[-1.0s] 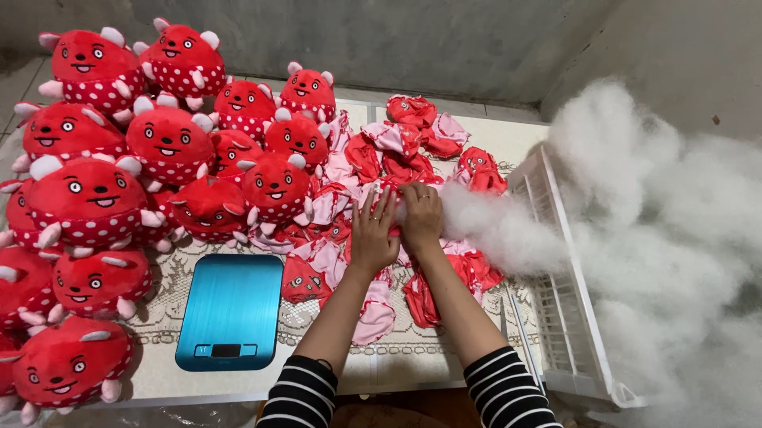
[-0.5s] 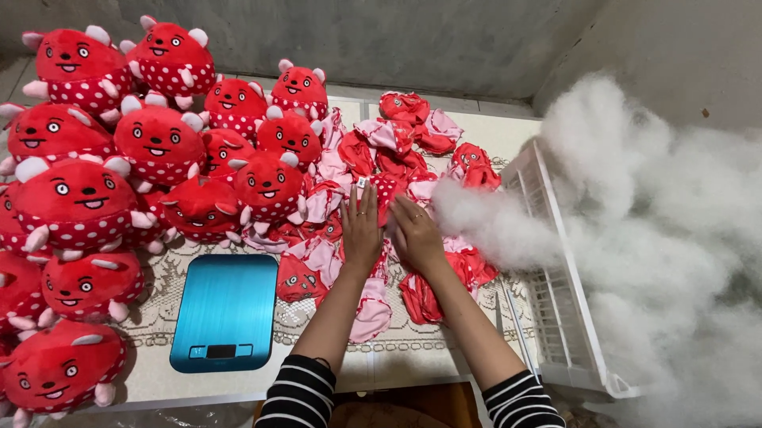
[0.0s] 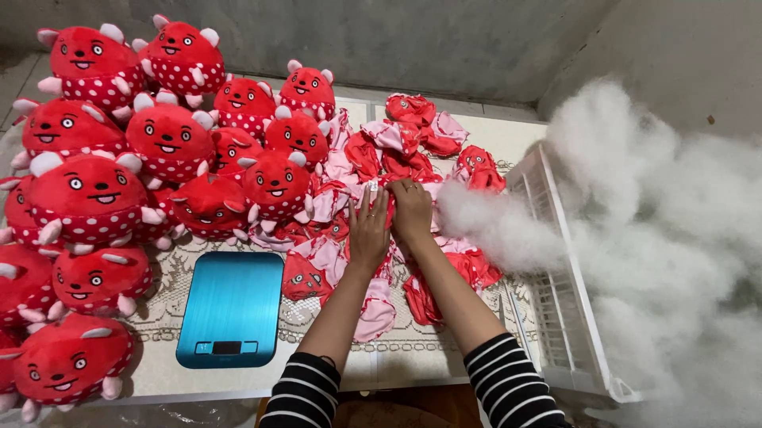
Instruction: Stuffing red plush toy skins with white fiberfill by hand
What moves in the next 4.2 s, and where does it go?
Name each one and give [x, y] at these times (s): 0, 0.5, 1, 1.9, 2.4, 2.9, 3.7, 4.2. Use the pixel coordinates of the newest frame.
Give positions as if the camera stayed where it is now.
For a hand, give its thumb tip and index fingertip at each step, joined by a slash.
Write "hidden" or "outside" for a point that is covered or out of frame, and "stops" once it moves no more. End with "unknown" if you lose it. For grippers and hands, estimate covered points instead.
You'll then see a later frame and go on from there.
small tuft of white fiberfill: hidden hidden hidden [394, 230] hidden hidden hidden [400, 216]
right hand: [391, 191]/[387, 186] [391, 218]/[386, 188] [397, 208]/[391, 188] [390, 226]/[389, 217] [395, 198]/[392, 185] [386, 228]/[383, 219] [395, 199]/[402, 190] [399, 228]/[398, 213]

